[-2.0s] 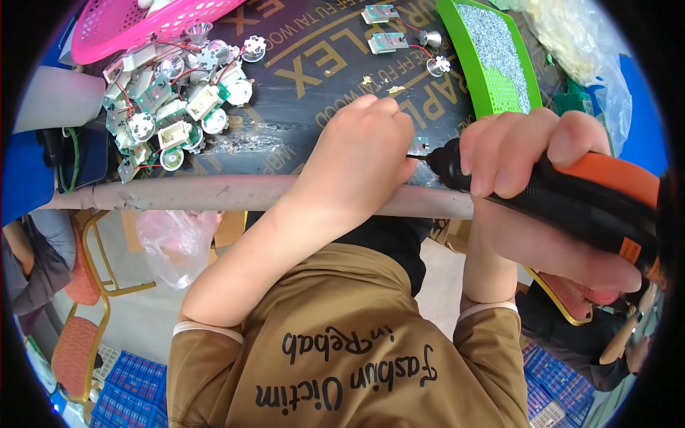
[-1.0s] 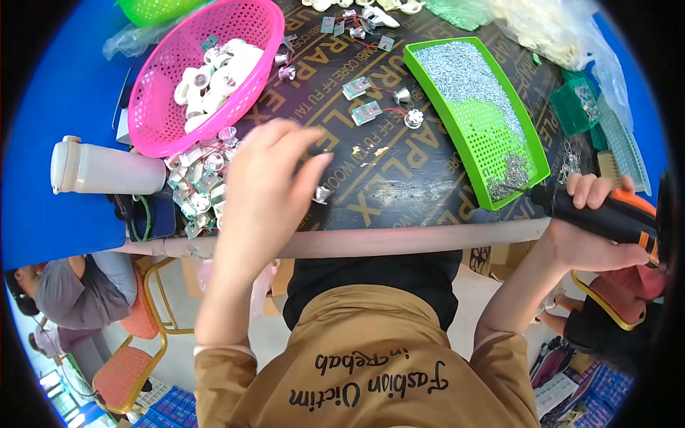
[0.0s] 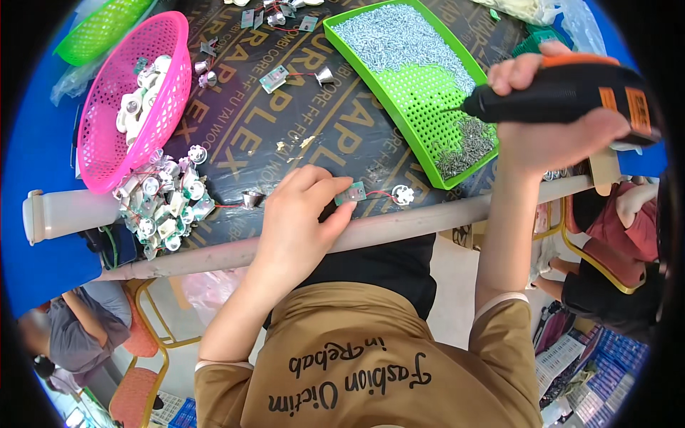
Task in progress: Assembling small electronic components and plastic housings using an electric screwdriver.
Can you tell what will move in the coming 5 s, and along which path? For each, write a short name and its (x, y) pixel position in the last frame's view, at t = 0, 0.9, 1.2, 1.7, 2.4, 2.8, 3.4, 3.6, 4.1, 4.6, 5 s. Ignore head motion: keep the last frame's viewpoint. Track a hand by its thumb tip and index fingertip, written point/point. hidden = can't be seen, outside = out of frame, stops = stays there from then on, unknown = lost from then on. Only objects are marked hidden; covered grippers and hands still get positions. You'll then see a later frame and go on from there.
black and orange electric screwdriver: (557, 94) (521, 60) (519, 139) (440, 173) (397, 177) (402, 177) (543, 59) (534, 49) (528, 51) (536, 111) (427, 219)
left hand: (346, 208)/(346, 187) (355, 202)/(351, 180) (357, 203)/(353, 179) (360, 204)/(356, 182) (361, 203)/(355, 183) (361, 202)/(356, 182) (359, 207)/(356, 179) (357, 207)/(354, 182) stops
right hand: (624, 164)/(543, 46) (611, 79)/(516, 12) (652, 185)/(578, 89) (601, 349)/(425, 89) (570, 380)/(341, 122) (607, 346)/(339, 136) (630, 106)/(528, 20) (613, 84)/(514, 14) (611, 85)/(510, 17) unknown

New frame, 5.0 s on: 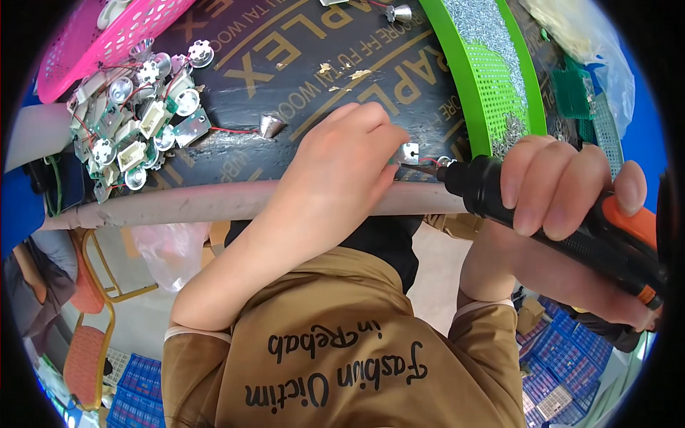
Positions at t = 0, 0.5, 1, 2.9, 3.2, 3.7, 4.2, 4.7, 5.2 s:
black and orange electric screwdriver: (557, 216) (546, 210) (543, 215) (607, 199) (606, 123) (596, 109) (590, 110) (578, 205) (570, 187)
small circuit module with wired reflector: (406, 154) (404, 154) (407, 153) (204, 164) stops
small circuit module with wired reflector: (334, 1) hidden hidden hidden (406, 166) (413, 150) stops
left hand: (385, 168)/(403, 141) (382, 168)/(402, 142) (385, 169)/(402, 143) (385, 168)/(402, 145) (381, 177)/(401, 155) (401, 177)/(420, 123) (380, 159)/(376, 96) (406, 166)/(408, 143) (413, 166)/(415, 142)
right hand: (612, 384)/(632, 194) (599, 377)/(616, 169) (587, 393)/(607, 198) (625, 284)/(641, 178) (634, 181)/(599, 82) (630, 165)/(587, 71) (634, 180)/(597, 80) (638, 309)/(629, 189) (638, 302)/(610, 148)

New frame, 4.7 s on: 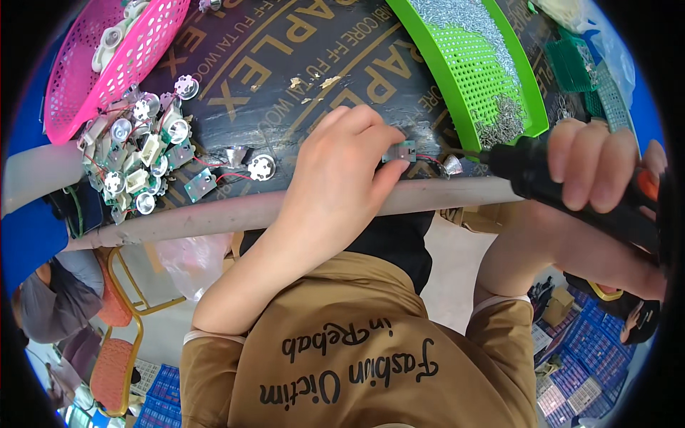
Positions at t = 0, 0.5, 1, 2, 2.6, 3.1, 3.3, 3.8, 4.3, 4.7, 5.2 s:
black and orange electric screwdriver: (578, 187) (566, 168) (560, 153) (604, 130) (594, 76) (596, 78) (611, 114) (556, 208) (546, 191) (548, 202) (549, 181)
left hand: (395, 166)/(392, 142) (402, 164)/(400, 140) (402, 164)/(400, 140) (400, 166)/(396, 142) (396, 165)/(393, 142) (398, 167)/(396, 141) (398, 165)/(396, 139) (391, 171)/(402, 142) (393, 170)/(396, 147) (397, 167)/(390, 157) (398, 163)/(388, 152)

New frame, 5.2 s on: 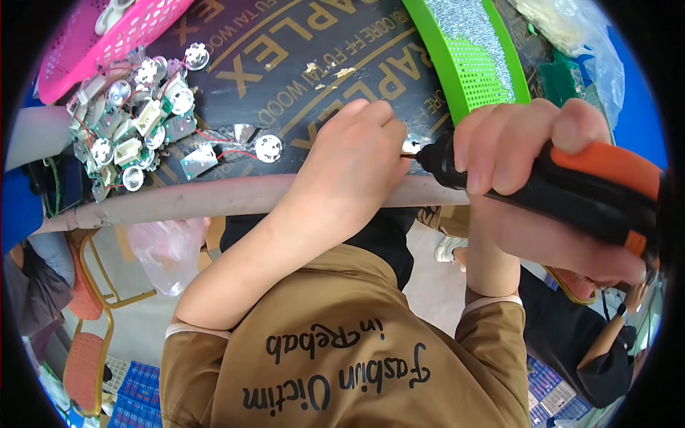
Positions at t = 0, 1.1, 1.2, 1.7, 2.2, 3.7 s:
black and orange electric screwdriver: (546, 184) (592, 108) (590, 106) (564, 92) (574, 106) (593, 182)
small circuit module with wired reflector: (410, 147) (385, 132) (384, 130) (389, 135) (391, 142) hidden
left hand: (399, 161)/(393, 149) (389, 137)/(394, 116) (385, 134)/(392, 113) (393, 142)/(397, 120) (388, 144)/(399, 127) (381, 188)/(389, 152)
right hand: (605, 323)/(571, 133) (608, 118)/(573, 68) (607, 116)/(567, 63) (530, 101)/(547, 82) (518, 145)/(546, 116) (630, 195)/(629, 151)

